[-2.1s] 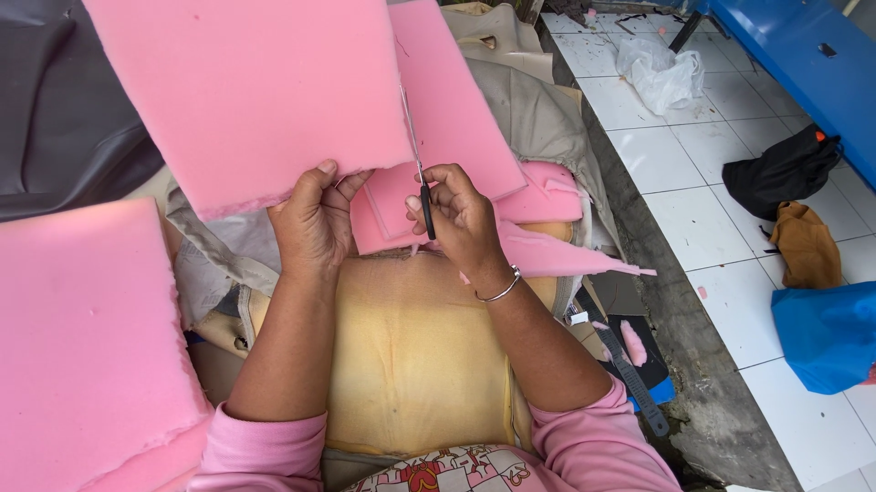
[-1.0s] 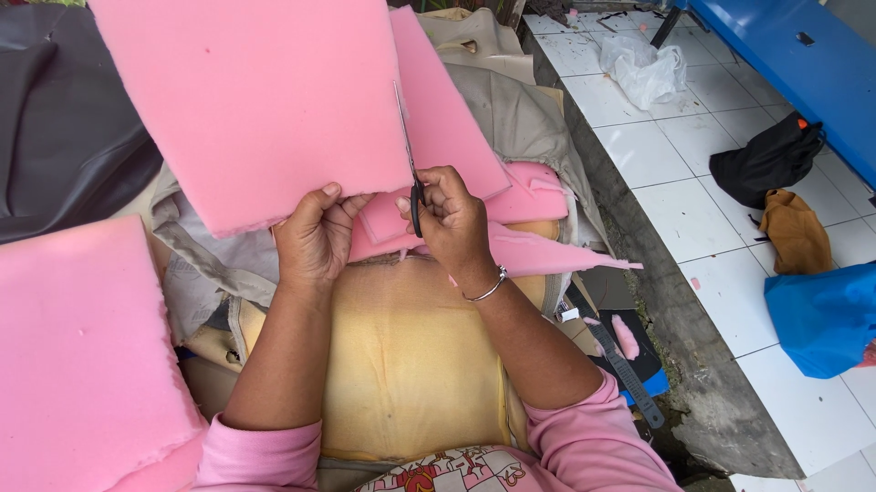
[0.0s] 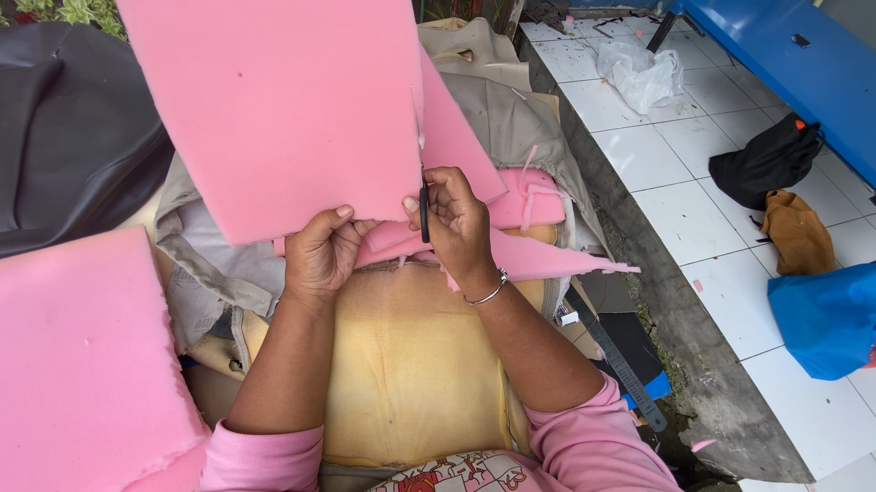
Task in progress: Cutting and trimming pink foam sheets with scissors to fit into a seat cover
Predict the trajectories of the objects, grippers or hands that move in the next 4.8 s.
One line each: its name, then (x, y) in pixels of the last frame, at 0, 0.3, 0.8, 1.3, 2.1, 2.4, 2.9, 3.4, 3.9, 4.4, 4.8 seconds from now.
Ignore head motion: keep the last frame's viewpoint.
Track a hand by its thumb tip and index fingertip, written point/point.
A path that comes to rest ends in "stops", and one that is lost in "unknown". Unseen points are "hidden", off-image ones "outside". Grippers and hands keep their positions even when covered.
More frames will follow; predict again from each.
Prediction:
scissors with black and orange handles: (423, 184) (426, 184) (431, 178) (440, 175) (463, 164) (461, 165) (473, 164) (486, 162) (512, 154) (475, 163) (466, 169)
long pink foam sheet: (285, 104) (279, 107) (298, 105) (310, 107) (341, 109) (339, 110) (349, 113) (362, 120) (386, 142) (356, 160) (346, 161)
left hand: (348, 208)/(341, 164) (350, 208)/(343, 163) (349, 211)/(354, 168) (356, 222)/(362, 185) (370, 230)/(376, 186) (369, 233)/(374, 189) (373, 243)/(378, 202) (377, 246)/(387, 205) (312, 210)/(351, 168) (314, 199)/(266, 132) (317, 215)/(276, 151)
right hand: (407, 201)/(418, 178) (411, 198)/(421, 177) (419, 195)/(429, 175) (424, 189)/(432, 169) (448, 174)/(451, 160) (449, 172)/(455, 158) (464, 172)/(471, 155) (476, 164)/(485, 147) (488, 146)/(498, 130) (453, 162)/(458, 148) (449, 168)/(453, 151)

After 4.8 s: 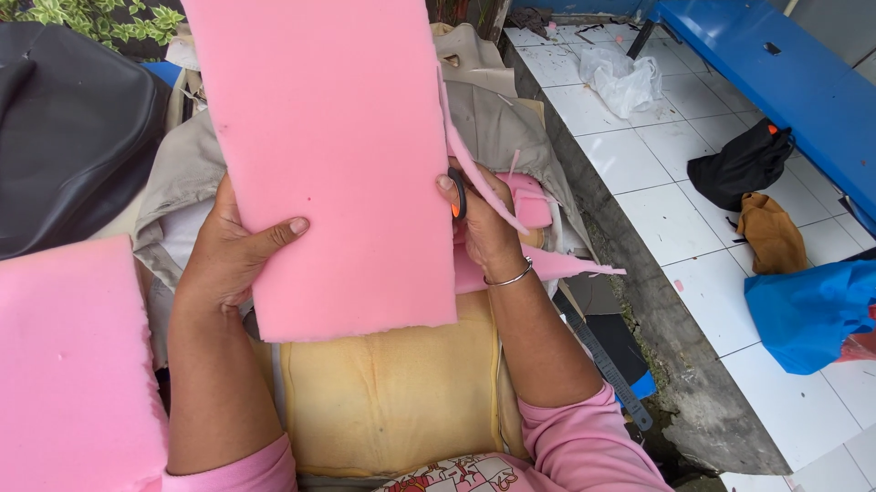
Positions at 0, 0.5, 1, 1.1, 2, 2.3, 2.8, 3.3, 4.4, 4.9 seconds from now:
long pink foam sheet: (334, 167) (329, 169) (335, 173) (337, 177) (348, 182) (347, 181) (344, 179) (327, 171) (331, 176) (340, 182)
left hand: (304, 222)/(261, 156) (303, 233)/(262, 159) (308, 239)/(273, 164) (310, 242)/(279, 168) (313, 244)/(286, 173) (311, 245)/(283, 172) (310, 240)/(281, 170) (289, 229)/(254, 167) (300, 235)/(274, 175) (310, 246)/(289, 181)
right hand: (437, 174)/(441, 157) (433, 177)/(437, 158) (438, 171)/(438, 160) (433, 170)/(435, 154) (448, 166)/(446, 146) (453, 165)/(446, 152) (445, 171)/(444, 150) (436, 181)/(436, 155) (437, 174)/(445, 156) (441, 171)/(449, 155)

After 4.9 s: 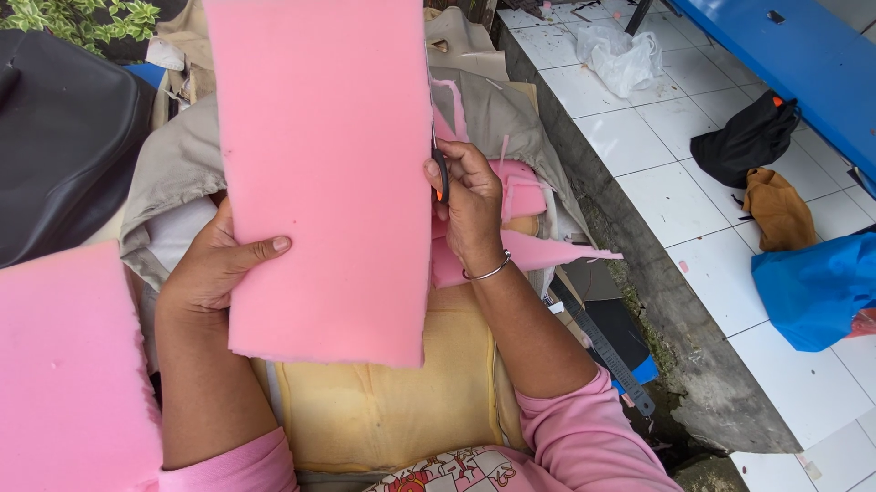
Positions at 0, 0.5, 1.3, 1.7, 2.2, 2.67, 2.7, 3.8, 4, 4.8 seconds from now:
scissors with black and orange handles: (437, 150) (446, 148) (481, 123) (408, 161) (370, 188) (374, 186) (376, 185) (411, 167) (411, 171) (433, 155)
long pink foam sheet: (323, 178) (334, 183) (241, 126) (149, 114) (130, 132) (141, 127) (141, 126) (180, 116) (179, 116) (222, 116)
left hand: (296, 244)/(271, 179) (298, 249)/(277, 181) (251, 183)/(218, 158) (233, 172)/(206, 155) (219, 170)/(191, 155) (241, 168)/(208, 151) (242, 169)/(210, 151) (295, 178)/(263, 156) (297, 177)/(267, 158) (323, 183)/(293, 162)
right hand: (426, 161)/(434, 144) (436, 153)/(444, 138) (462, 134)/(474, 111) (405, 174)/(399, 154) (369, 210)/(360, 185) (370, 208)/(366, 180) (372, 206)/(367, 180) (403, 180)/(399, 167) (402, 181)/(401, 166) (420, 161)/(420, 156)

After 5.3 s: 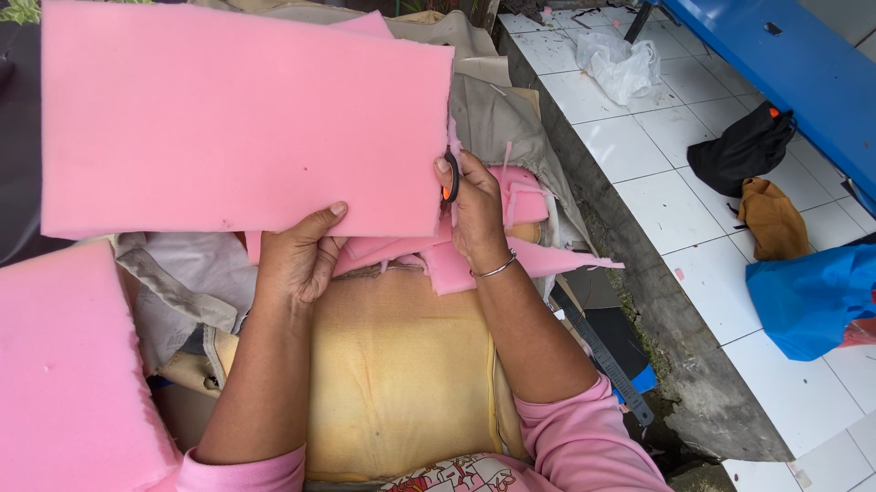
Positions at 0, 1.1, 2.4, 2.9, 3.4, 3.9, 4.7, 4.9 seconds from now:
scissors with black and orange handles: (449, 159) (458, 156) (507, 133) (429, 154) (421, 165) (425, 157) (480, 146) (500, 144)
long pink foam sheet: (246, 126) (256, 128) (251, 134) (309, 154) stops
pink foam sheet with yellowed edge: (66, 372) (66, 372) (66, 372) (66, 372) (66, 372) outside (342, 142) (374, 138)
thin pink foam offcut strip: hidden (453, 216) (504, 152) (437, 146) (427, 157) (433, 149) (497, 132) (521, 130)
left hand: (343, 198)/(315, 174) (347, 208)/(321, 176) (315, 212)/(274, 180) (183, 185)/(169, 166) (55, 289)/(114, 263) (89, 235)/(114, 216) (270, 215)/(333, 209) (378, 240)/(437, 266)
right hand: (438, 157)/(438, 157) (446, 152)/(446, 149) (493, 140)/(504, 120) (409, 188)/(433, 136) (400, 196)/(416, 152) (406, 191)/(423, 145) (463, 160)/(469, 141) (484, 157)/(495, 127)

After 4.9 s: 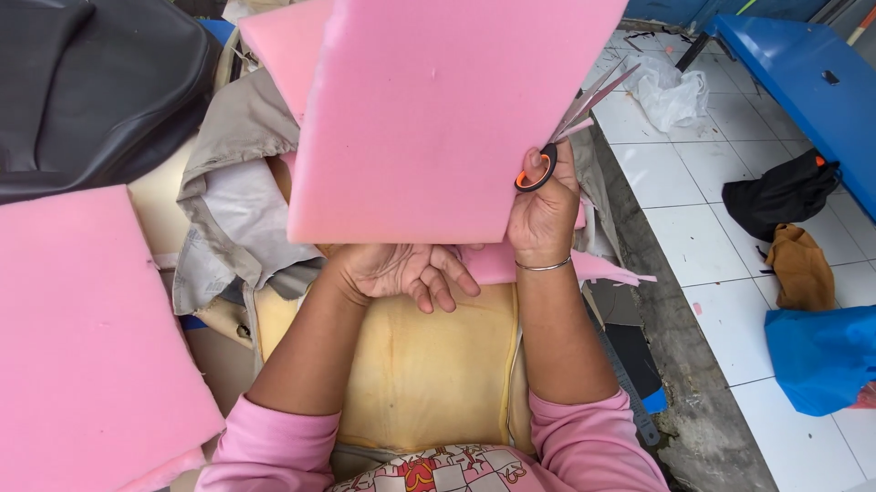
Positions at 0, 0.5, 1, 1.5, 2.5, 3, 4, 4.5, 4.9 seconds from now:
scissors with black and orange handles: (553, 139) (508, 137) (429, 173) (463, 154) (547, 131) (471, 156) (422, 175) (425, 176) (436, 176)
pink foam sheet with yellowed edge: (438, 112) (377, 84) (239, 70) (309, 68) (365, 129) (284, 92) (217, 84) (235, 82) (256, 81)
thin pink foam offcut strip: (575, 128) (519, 128) (446, 186) (471, 168) (482, 218) hidden hidden hidden hidden
left hand: (423, 212)/(474, 248) (339, 144)/(337, 120) (283, 133)/(259, 112) (332, 145)/(305, 116) (220, 152)/(269, 96) (388, 154)/(376, 133) (339, 136)/(317, 121) (347, 139)/(324, 124) (362, 149)/(344, 133)
right hand: (535, 149)/(551, 122) (500, 153)/(503, 134) (434, 196)/(427, 171) (457, 172)/(462, 152) (532, 146)/(538, 129) (450, 169)/(466, 144) (415, 203)/(414, 172) (414, 198)/(416, 172) (425, 191)/(423, 170)

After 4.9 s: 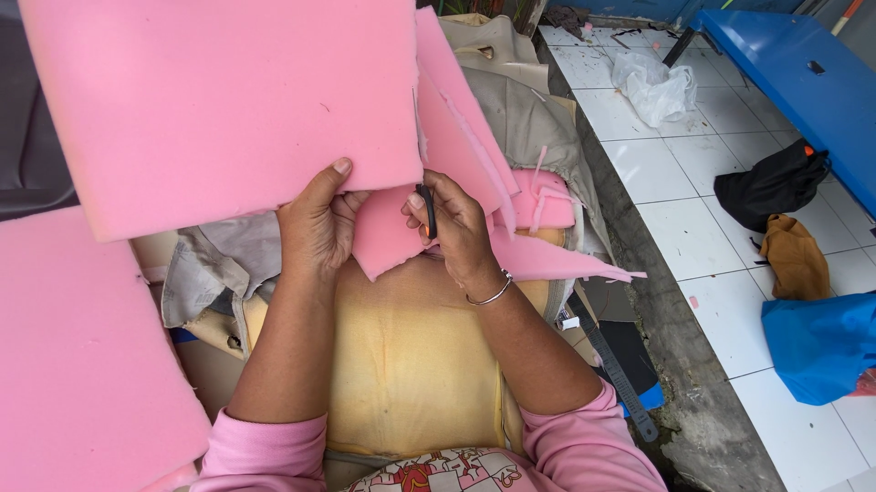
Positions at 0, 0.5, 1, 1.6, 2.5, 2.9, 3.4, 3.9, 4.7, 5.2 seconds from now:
scissors with black and orange handles: (423, 183) (429, 185) (431, 185) (444, 173) (464, 167) (473, 159) (475, 159) (482, 159) (482, 156) (490, 155)
pink foam sheet with yellowed edge: (233, 98) (252, 95) (252, 100) (267, 101) (293, 99) (305, 104) (312, 103) (317, 102) (321, 103) (324, 106)
left hand: (348, 159)/(329, 144) (355, 167)/(338, 147) (357, 167)/(341, 146) (374, 175)/(359, 147) (391, 193)/(377, 157) (395, 197)/(383, 161) (394, 198)/(385, 164) (396, 208)/(390, 174) (396, 217)/(393, 182) (391, 224)/(390, 187)
right hand: (413, 198)/(410, 177) (413, 197)/(414, 174) (417, 195)/(418, 173) (428, 187)/(429, 169) (449, 176)/(450, 162) (464, 167)/(461, 161) (464, 163)/(463, 158) (471, 158)/(470, 152) (472, 157)/(477, 150) (477, 149)/(482, 142)

